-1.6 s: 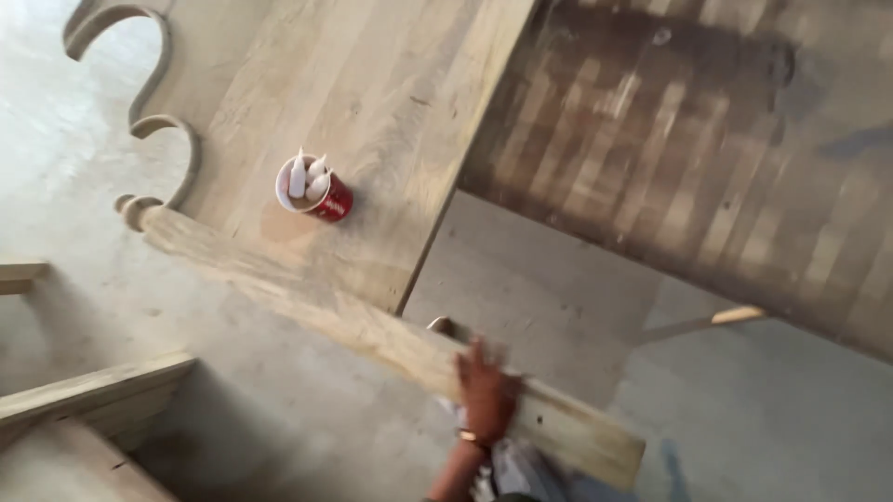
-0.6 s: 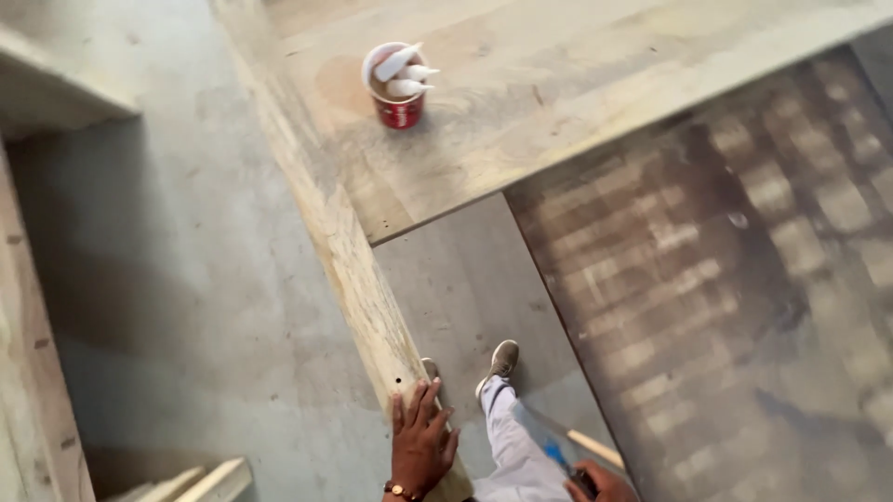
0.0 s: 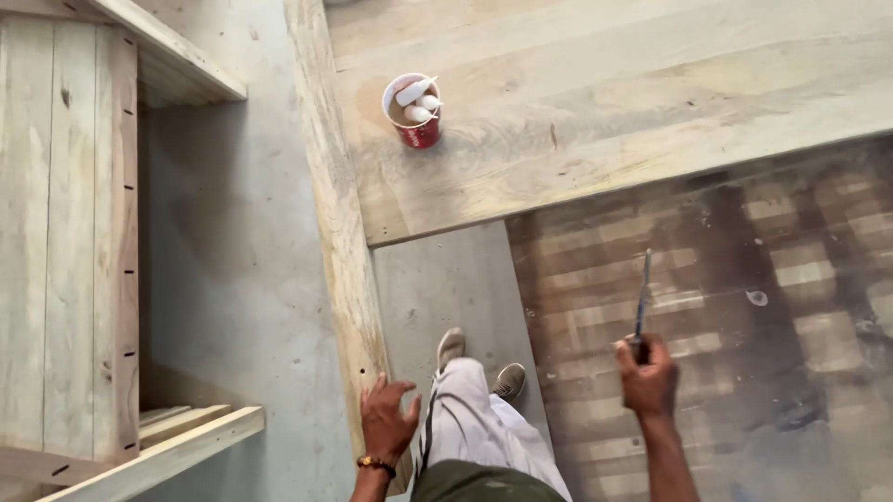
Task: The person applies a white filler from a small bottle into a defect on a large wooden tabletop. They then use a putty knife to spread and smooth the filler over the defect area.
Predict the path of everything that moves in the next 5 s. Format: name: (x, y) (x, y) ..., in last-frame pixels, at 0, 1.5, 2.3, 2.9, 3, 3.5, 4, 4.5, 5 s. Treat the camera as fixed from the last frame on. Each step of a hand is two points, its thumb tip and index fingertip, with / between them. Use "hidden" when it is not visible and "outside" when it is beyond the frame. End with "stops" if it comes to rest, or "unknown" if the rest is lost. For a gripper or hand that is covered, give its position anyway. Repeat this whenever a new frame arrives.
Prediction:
blue metal putty knife: (643, 303) (626, 287) stops
left hand: (416, 401)/(410, 388) (403, 109)/(394, 98) (407, 123)/(403, 112) (398, 124)/(402, 119) (405, 126)/(404, 120) (409, 110)/(404, 109) (551, 117)/(550, 107) (555, 127)/(554, 120) (554, 129)/(554, 124)
right hand: (620, 343)/(628, 343) (625, 182)/(662, 180) (618, 157)/(655, 160) (617, 157)/(656, 160) (618, 157)/(656, 161) (617, 156)/(654, 157) (615, 148)/(649, 149) (613, 155)/(651, 154) (613, 156)/(649, 156)

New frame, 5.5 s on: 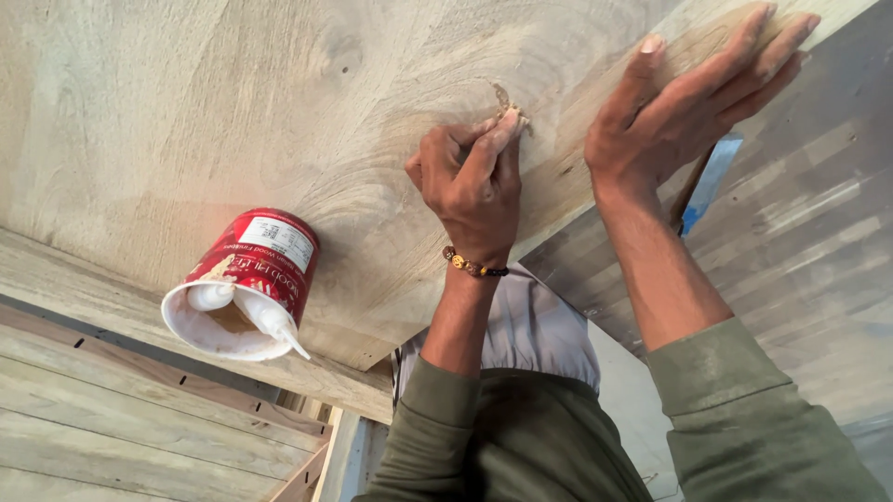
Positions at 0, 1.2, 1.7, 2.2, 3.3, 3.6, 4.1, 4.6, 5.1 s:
left hand: (518, 126)/(511, 118) (295, 386)/(288, 390) (245, 361)/(221, 367) (575, 201)/(534, 134) (588, 191)/(510, 119) (584, 199)/(522, 136) (584, 190)/(532, 118) (581, 176)/(518, 96) (573, 182)/(500, 111)
right hand: (657, 50)/(763, 15) (661, 65)/(761, 35) (668, 70)/(743, 50) (658, 56)/(768, 14) stops

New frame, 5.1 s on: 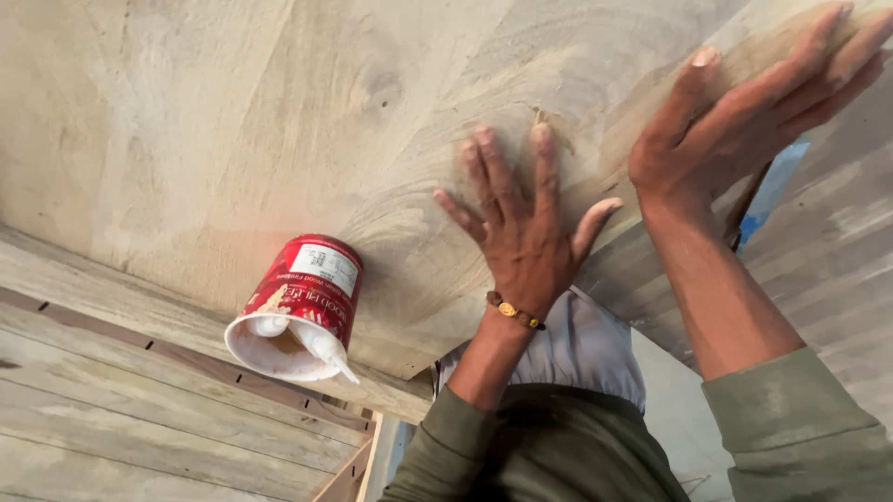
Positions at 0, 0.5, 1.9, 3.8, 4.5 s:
left hand: (612, 204)/(532, 137) (597, 172)/(528, 97) (580, 173)/(488, 100) (501, 389)/(497, 382) (277, 357)/(240, 349)
right hand: (706, 63)/(834, 15) (705, 64)/(831, 18) (704, 69)/(826, 24) (699, 69)/(729, 64) (722, 68)/(840, 37)

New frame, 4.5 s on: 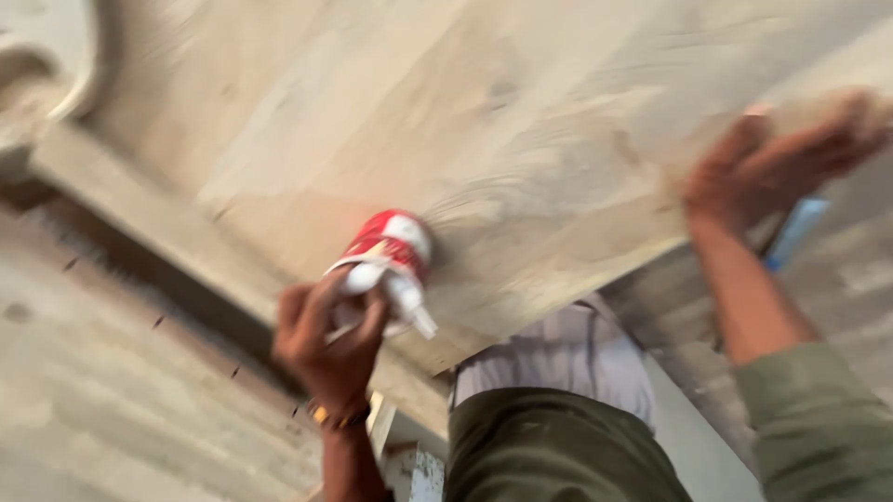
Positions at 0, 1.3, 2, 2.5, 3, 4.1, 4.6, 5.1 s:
small white squeeze bottle: (361, 278) (573, 170) (576, 169) (577, 169) (578, 171) (583, 178) (589, 183) (592, 187)
left hand: (364, 292)/(343, 272) (567, 189)/(567, 152) (570, 189)/(573, 150) (574, 190)/(574, 152) (573, 193)/(575, 152) (580, 200)/(579, 163) (583, 205)/(584, 168) (587, 210)/(589, 175)
right hand: (761, 120)/(856, 108) (748, 115)/(853, 89) (747, 112)/(854, 88) (748, 119)/(851, 93) (746, 121)/(848, 93) (740, 136)/(844, 102) (742, 135)/(837, 108) (742, 138)/(838, 108)

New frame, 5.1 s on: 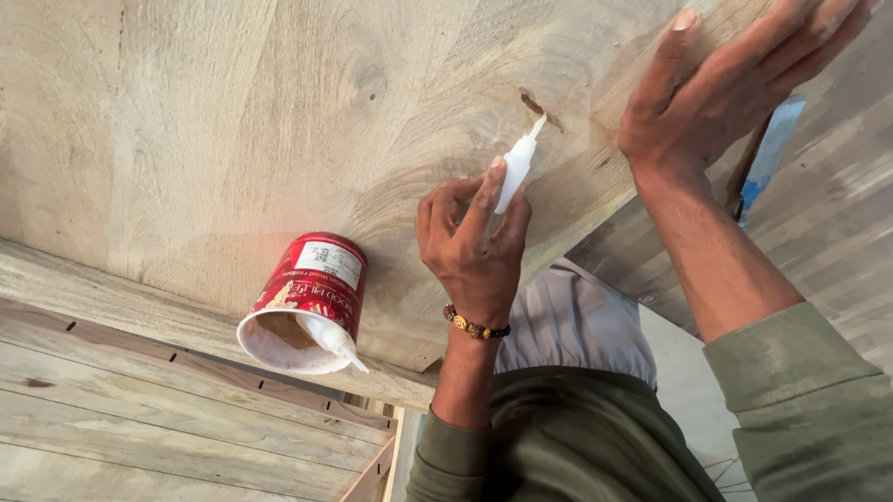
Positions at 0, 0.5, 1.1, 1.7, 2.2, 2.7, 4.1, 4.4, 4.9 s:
right hand: (691, 57)/outside (690, 61)/(800, 7) (694, 62)/(798, 15) (693, 60)/(795, 17) (696, 59)/(799, 20) (695, 58)/(796, 25) (693, 61)/(802, 19) (699, 56)/(799, 15) (692, 63)/(794, 22)

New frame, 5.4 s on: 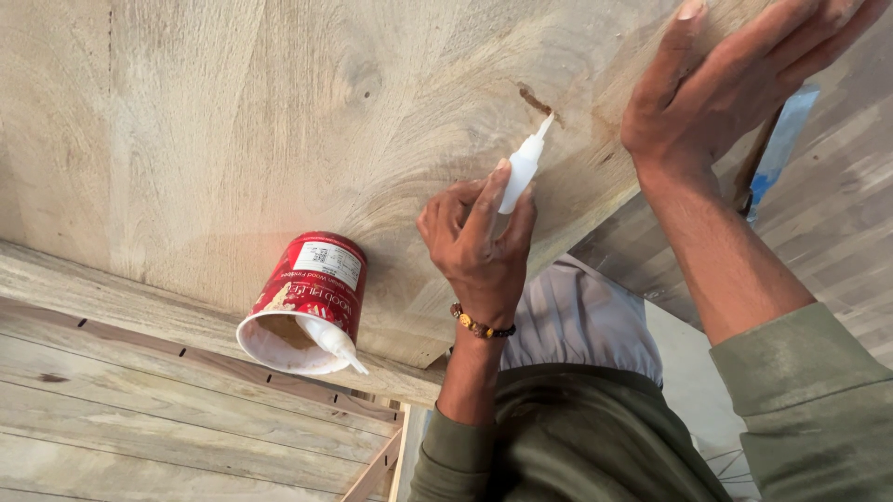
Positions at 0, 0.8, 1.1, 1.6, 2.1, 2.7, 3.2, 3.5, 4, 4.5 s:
small white squeeze bottle: (523, 166) (501, 155) (501, 154) (502, 156) (499, 152) (498, 152) (493, 151) (495, 149) (492, 147) (489, 162)
left hand: (526, 197)/(503, 166) (512, 183)/(481, 151) (513, 181)/(482, 149) (514, 180)/(484, 149) (512, 179)/(478, 150) (512, 177)/(479, 148) (510, 176)/(475, 148) (509, 175)/(476, 146) (509, 173)/(473, 145) (497, 186)/(460, 150)
right hand: (705, 42)/outside (695, 54)/outside (695, 54)/outside (697, 58)/(809, 6) (697, 57)/(809, 3) (697, 49)/outside (700, 57)/outside (700, 57)/outside (700, 62)/(798, 16) (696, 57)/outside

